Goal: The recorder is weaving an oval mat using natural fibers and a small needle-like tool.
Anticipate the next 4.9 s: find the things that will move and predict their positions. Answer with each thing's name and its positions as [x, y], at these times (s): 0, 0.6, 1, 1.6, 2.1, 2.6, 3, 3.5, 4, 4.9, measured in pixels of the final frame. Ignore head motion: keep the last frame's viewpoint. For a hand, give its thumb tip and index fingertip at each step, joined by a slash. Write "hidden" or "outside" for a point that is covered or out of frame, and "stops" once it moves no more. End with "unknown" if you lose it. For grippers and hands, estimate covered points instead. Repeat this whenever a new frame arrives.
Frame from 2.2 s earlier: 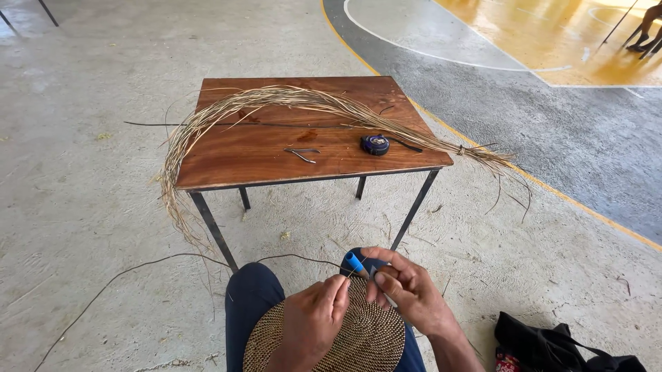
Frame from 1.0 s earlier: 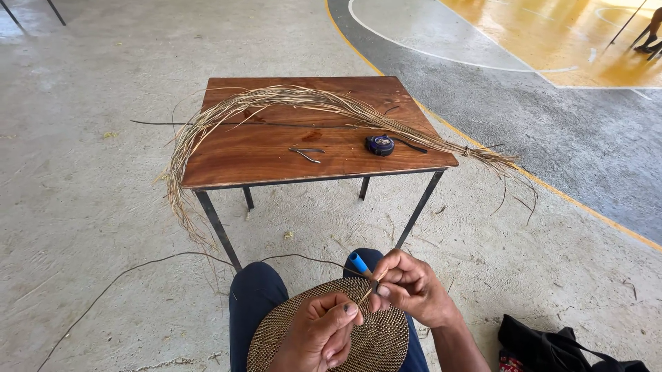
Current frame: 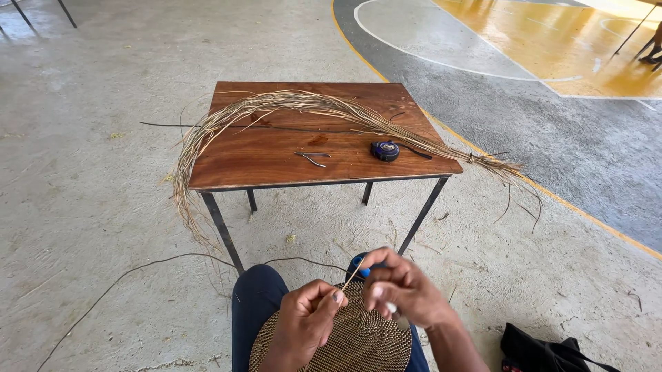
oval woven mat: [335, 335] [335, 335] [335, 335] [335, 335] [335, 335] [335, 335] [345, 340] [327, 306] [324, 300] [333, 286]
blue-handled awl: [364, 270] [364, 270] [364, 270] [364, 270] [364, 270] [364, 270] [364, 270] [347, 268] [386, 333] [367, 196]
small knife with white band: [391, 306] [406, 289] hidden hidden hidden [344, 144] stops
thin pale fiber strand: [351, 279] [351, 290] [346, 288] hidden hidden [391, 286] [451, 309] [450, 245] [389, 203] [314, 152]
left hand: [339, 295]/[343, 308] [338, 307]/[340, 320] [339, 303]/[334, 308] [312, 306]/[314, 316] [311, 315]/[311, 324] [349, 262]/[346, 270] [371, 283]/[367, 282] [360, 247]/[359, 247] [393, 283]/[392, 272] [380, 260]/[377, 257]
right hand: [374, 280]/[364, 268] [398, 256]/[389, 251] [360, 276]/[356, 272] [335, 151]/[335, 153] [323, 146]/[318, 147] [409, 292]/[400, 289] [471, 312]/[463, 310] [427, 275]/[421, 276] [403, 294]/[395, 294] [334, 126]/[331, 117]

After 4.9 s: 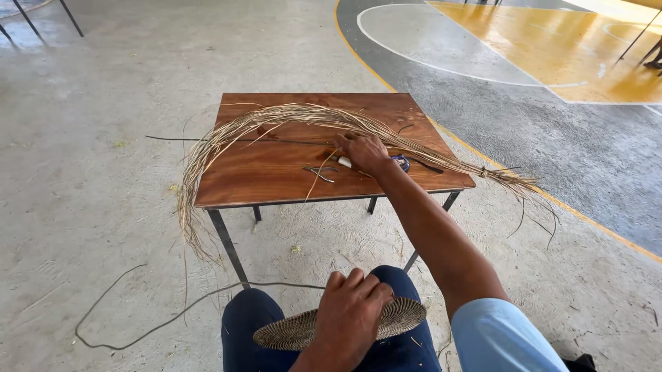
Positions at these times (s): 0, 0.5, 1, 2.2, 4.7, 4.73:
oval woven mat: [339, 324] [346, 328] [362, 330] [357, 333] [351, 336] [352, 336]
blue-handled awl: [377, 228] [368, 164] stops
thin pale fiber strand: [319, 174] [354, 220] [409, 291] [406, 307] [437, 357] [438, 358]
left hand: [390, 300]/[388, 296] [401, 304]/[398, 299] [394, 309]/[393, 297] [403, 316]/[400, 302] [403, 325]/[406, 311] [402, 325]/[406, 311]
right hand: [340, 148]/[337, 138] [423, 169]/[423, 171] [414, 286]/[408, 284] [419, 300]/[408, 306] unknown

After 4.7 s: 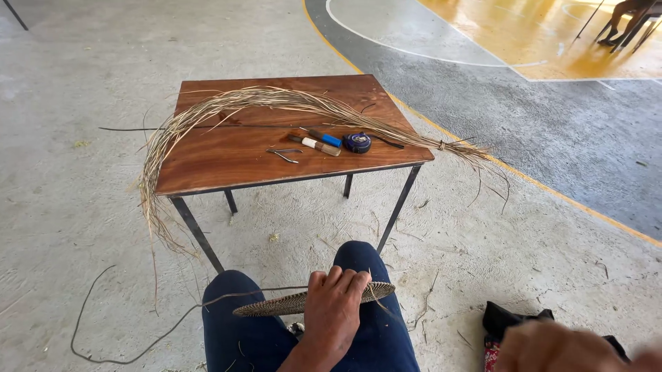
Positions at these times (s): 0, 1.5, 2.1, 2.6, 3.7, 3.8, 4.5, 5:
thin pale fiber strand: [383, 305] [371, 306] [366, 260] [372, 236] [393, 302] [397, 302] [429, 305] [363, 266]
left hand: [363, 288]/[366, 275] [364, 296]/[364, 286] [354, 263]/[357, 258] [358, 260]/[364, 252] [360, 257]/[369, 250] [361, 256]/[369, 250] [358, 263]/[364, 252] [355, 265]/[359, 253]
right hand: [590, 362]/[560, 348] [383, 289]/[382, 283] [376, 291]/[377, 282] [370, 247]/[369, 246] [417, 290]/[416, 288] [400, 298]/[401, 299] outside [368, 277]/[368, 264]

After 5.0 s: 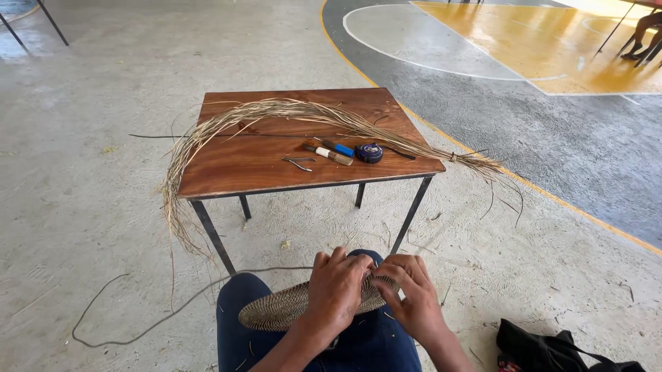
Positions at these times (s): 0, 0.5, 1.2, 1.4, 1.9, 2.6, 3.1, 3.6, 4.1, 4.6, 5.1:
oval woven mat: [319, 303] [312, 303] [314, 304] [315, 304] [313, 305] [312, 307] [317, 306] [312, 308] [314, 311] [313, 308] [297, 304]
thin pale fiber strand: [372, 273] [376, 272] [376, 271] [371, 295] [377, 313] [437, 317] [418, 287] [434, 226] [403, 271] [383, 264] [365, 258]
left hand: [364, 271]/[369, 260] [361, 273]/[366, 263] [364, 278]/[367, 270] [364, 279]/[368, 272] [359, 285]/[374, 272] [362, 280]/[371, 271] [364, 284]/[378, 267] [361, 283]/[373, 269] [358, 285]/[371, 272] [360, 283]/[371, 273] [345, 270]/[351, 264]
right hand: [377, 284]/[377, 271] [375, 280]/[375, 269] [380, 267]/[377, 265] [383, 272]/[374, 268] [380, 267]/[372, 262] [377, 287]/[375, 276] [376, 290]/[386, 275] [391, 282]/[391, 275] [442, 257]/[445, 255] [465, 343]/[474, 349] [364, 268]/[365, 258]

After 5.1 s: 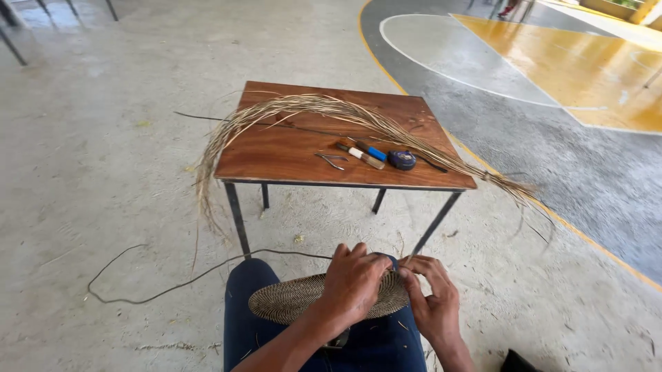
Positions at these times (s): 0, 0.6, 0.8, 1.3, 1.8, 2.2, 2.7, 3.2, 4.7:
oval woven mat: [329, 297] [310, 250] [292, 247] [283, 262] [278, 266] [277, 267] [276, 269] [278, 270] [259, 268]
thin pale fiber strand: [405, 263] [450, 262] [441, 259] [333, 253] [375, 249] [371, 247] [374, 246] [371, 239] hidden
left hand: [382, 272]/[388, 267] [346, 219]/[355, 217] [329, 223]/[336, 221] [323, 242]/[326, 236] [321, 253]/[321, 245] [320, 255]/[319, 247] [318, 257]/[317, 252] [318, 255]/[317, 253] [307, 244]/[318, 235]
right hand: [403, 274]/[405, 263] [547, 286]/[537, 288] [542, 298]/[532, 285] [362, 229]/[360, 223] [342, 225]/[341, 221] [334, 238]/[333, 233] [331, 239]/[330, 233] [329, 243]/[330, 227] [328, 233]/[328, 229]

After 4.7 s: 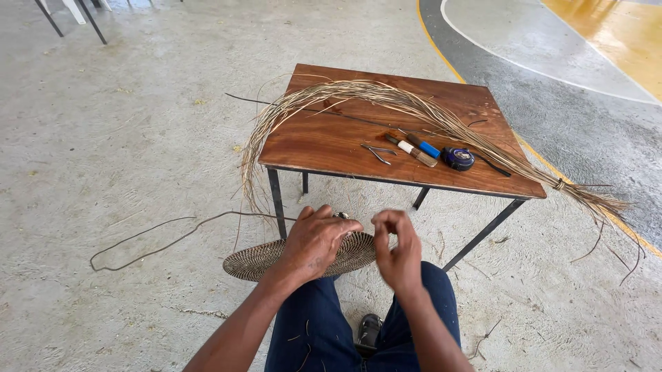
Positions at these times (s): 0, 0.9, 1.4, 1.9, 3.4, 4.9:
oval woven mat: [300, 256] [298, 256] [306, 252] [293, 253] [301, 268] [301, 270]
thin pale fiber strand: hidden hidden [378, 254] [401, 267] [395, 239] [388, 251]
left hand: [348, 238]/[360, 230] [345, 234]/[357, 223] [349, 230]/[362, 222] [344, 233]/[354, 227] [349, 257]/[347, 244] [347, 266]/[346, 259]
right hand: [370, 229]/[370, 225] [352, 243]/[356, 237] [414, 269]/[409, 270] [455, 295]/[444, 300] [368, 236]/[359, 237] [357, 251]/[355, 257]

